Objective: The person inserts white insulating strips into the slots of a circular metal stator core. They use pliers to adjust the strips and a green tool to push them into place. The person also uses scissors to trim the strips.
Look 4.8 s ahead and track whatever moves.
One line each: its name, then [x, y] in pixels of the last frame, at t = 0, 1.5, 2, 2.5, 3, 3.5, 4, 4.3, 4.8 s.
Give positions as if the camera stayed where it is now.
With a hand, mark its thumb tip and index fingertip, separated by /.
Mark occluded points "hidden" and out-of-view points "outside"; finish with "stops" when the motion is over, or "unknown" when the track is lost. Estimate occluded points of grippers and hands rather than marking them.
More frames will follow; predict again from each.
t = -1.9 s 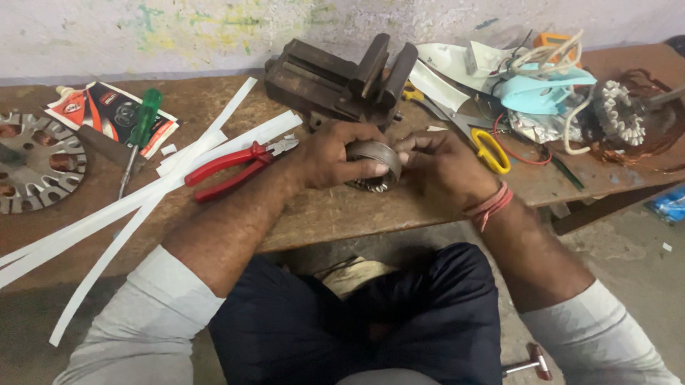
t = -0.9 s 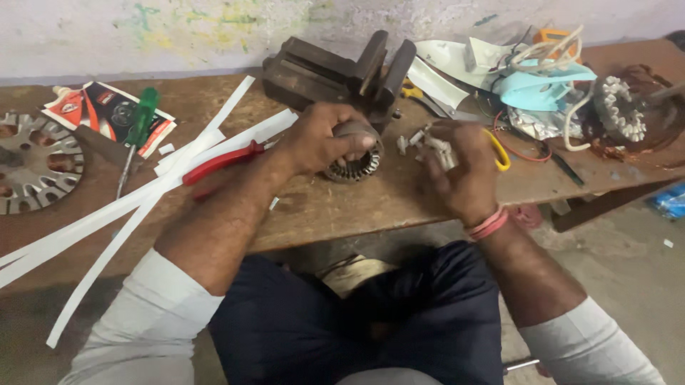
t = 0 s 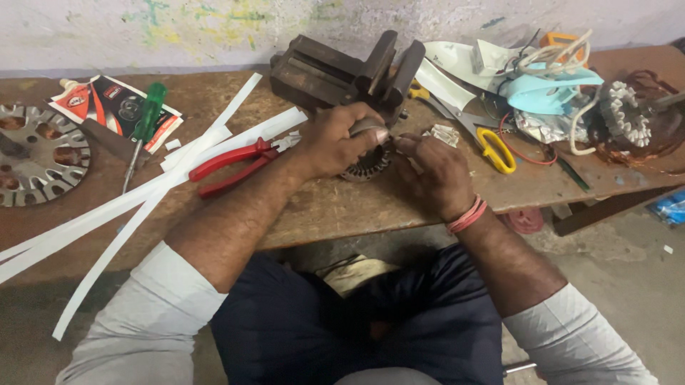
small slotted metal stator core: [366, 151] [371, 155] [371, 159] [372, 162] [360, 154] [367, 149] [366, 149] [374, 150] [376, 162]
left hand: [381, 136]/[379, 127] [381, 165]/[386, 133] [378, 179]/[396, 140] [388, 172]/[399, 150] [380, 139]/[379, 133] [380, 122]/[377, 122] [385, 133]/[382, 123] [389, 141]/[386, 122] [388, 177]/[397, 150]
right hand: [397, 159]/[398, 142] [412, 144]/[402, 130] [396, 152]/[390, 149] [396, 160]/[387, 158] [458, 134]/[457, 129] [403, 157]/[400, 136] [399, 154]/[400, 139] [399, 157]/[402, 127] [403, 163]/[393, 157]

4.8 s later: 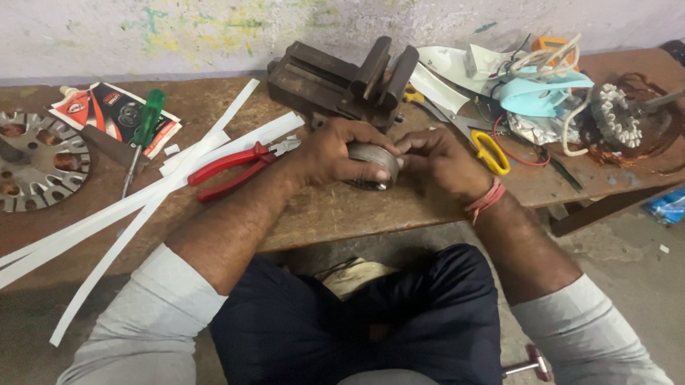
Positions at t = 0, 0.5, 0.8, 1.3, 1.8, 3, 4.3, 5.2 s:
small slotted metal stator core: [372, 166] [362, 159] [356, 154] [357, 153] [358, 151] [365, 152] [366, 165] [352, 155]
left hand: [384, 180]/[393, 153] [381, 158]/[378, 140] [370, 141]/[365, 132] [368, 143]/[369, 119] [370, 145]/[372, 123] [371, 150]/[375, 124] [380, 167]/[386, 155] [369, 129]/[370, 128]
right hand: [399, 166]/[389, 160] [450, 128]/[446, 126] [422, 158]/[429, 139] [390, 158]/[388, 146] [386, 157]/[388, 143] [385, 161]/[384, 142] [386, 165]/[377, 166] [442, 156]/[444, 149]

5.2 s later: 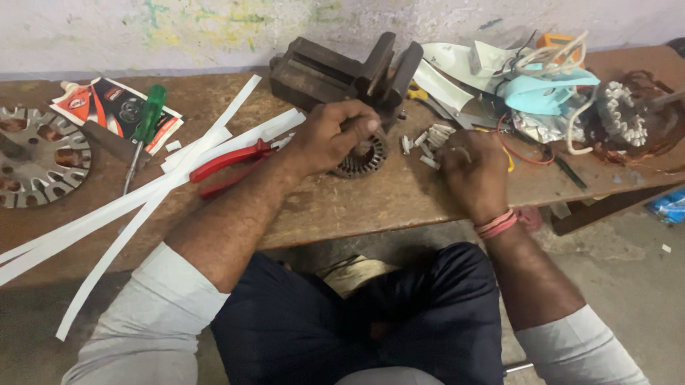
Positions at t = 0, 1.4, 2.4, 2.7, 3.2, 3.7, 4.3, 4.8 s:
small slotted metal stator core: [359, 151] hidden [362, 179] [351, 178] [351, 178] [351, 178] [351, 178] [343, 165]
red-handled pliers: [245, 159] [245, 159] [245, 159] [245, 159] [267, 157] [268, 124] [428, 155] [406, 180]
left hand: [376, 125]/[376, 124] [370, 184]/[396, 160] [369, 169]/[363, 146] [388, 121]/[383, 116] [286, 150]/[280, 119] [284, 131]/[280, 100] [363, 204]/[330, 114] [352, 202]/[330, 107]
right hand: [450, 151]/[451, 145] [443, 153]/[453, 134] [439, 154]/[449, 140] [445, 152]/[451, 140] [446, 154]/[451, 142] [450, 147]/[459, 136] [421, 171]/[404, 138] [419, 199]/[389, 165]

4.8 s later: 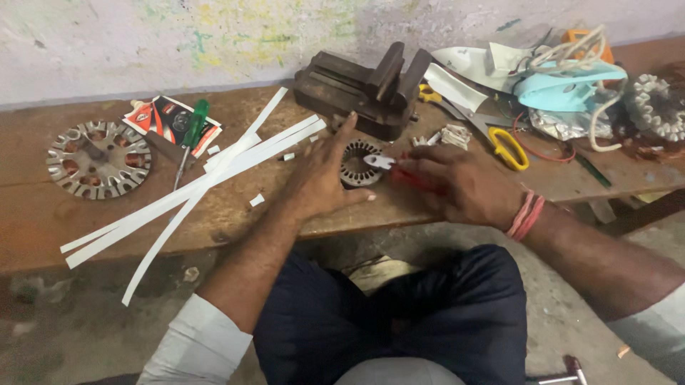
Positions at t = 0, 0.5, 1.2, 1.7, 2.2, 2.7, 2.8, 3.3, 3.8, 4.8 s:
red-handled pliers: [410, 174] [408, 154] [396, 174] [392, 159] [432, 151] [432, 149] [431, 150] [425, 160] [409, 187] [391, 165]
left hand: [370, 199]/[349, 113] [369, 199]/[347, 113] [371, 195]/[342, 102] [370, 195]/[339, 101] [377, 196]/[383, 149] [353, 128]/[360, 133] [350, 128]/[360, 136] [351, 149]/[353, 130] [344, 142]/[353, 129] [337, 140]/[353, 128]
right hand: [429, 194]/[398, 162] [427, 184]/[400, 155] [419, 199]/[382, 176] [411, 181]/[380, 156] [437, 179]/[442, 141] [436, 179]/[443, 148] [436, 179]/[444, 148] [434, 187]/[435, 159] [430, 217]/[406, 191] [413, 201]/[382, 166]

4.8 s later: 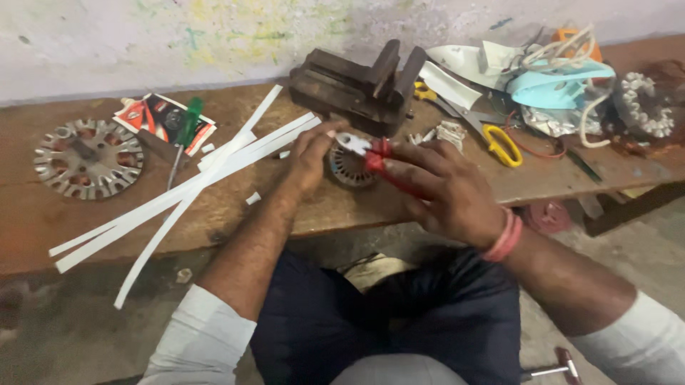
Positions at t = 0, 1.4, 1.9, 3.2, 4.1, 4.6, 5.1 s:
red-handled pliers: [385, 161] [500, 134] [455, 115] [444, 124] stops
left hand: [329, 140]/[345, 128] [335, 138]/[346, 125] [339, 142]/[350, 128] [364, 157]/[354, 126] [370, 161]/[354, 133] [351, 143]/[350, 161] [368, 157]/[355, 161]
right hand: [407, 197]/[376, 163] [500, 149]/[511, 132] [448, 133]/[460, 122] [486, 158]/[490, 142] [382, 134]/[371, 129] [383, 134]/[375, 134] [401, 114]/[389, 124]

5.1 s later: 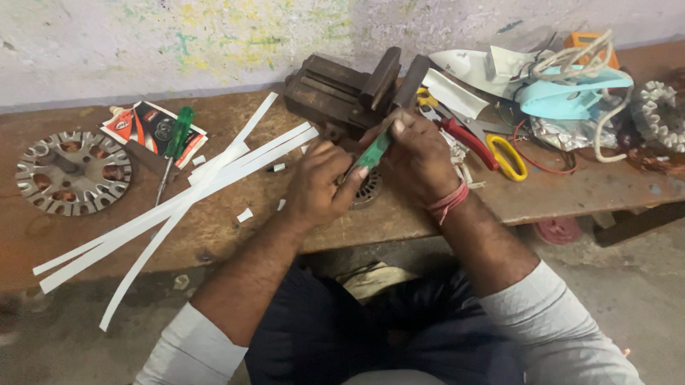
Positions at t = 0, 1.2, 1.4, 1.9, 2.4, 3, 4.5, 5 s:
left hand: [364, 171]/[350, 173] [375, 215]/[363, 133] [373, 214]/[359, 135] [375, 215]/[354, 135] stops
right hand: [400, 126]/[387, 137] [378, 178]/[391, 174] [380, 169]/[391, 169] [370, 170]/[384, 167] [372, 162]/[386, 162] [369, 170]/[378, 171] [373, 163]/[388, 163] [370, 169]/[380, 162]

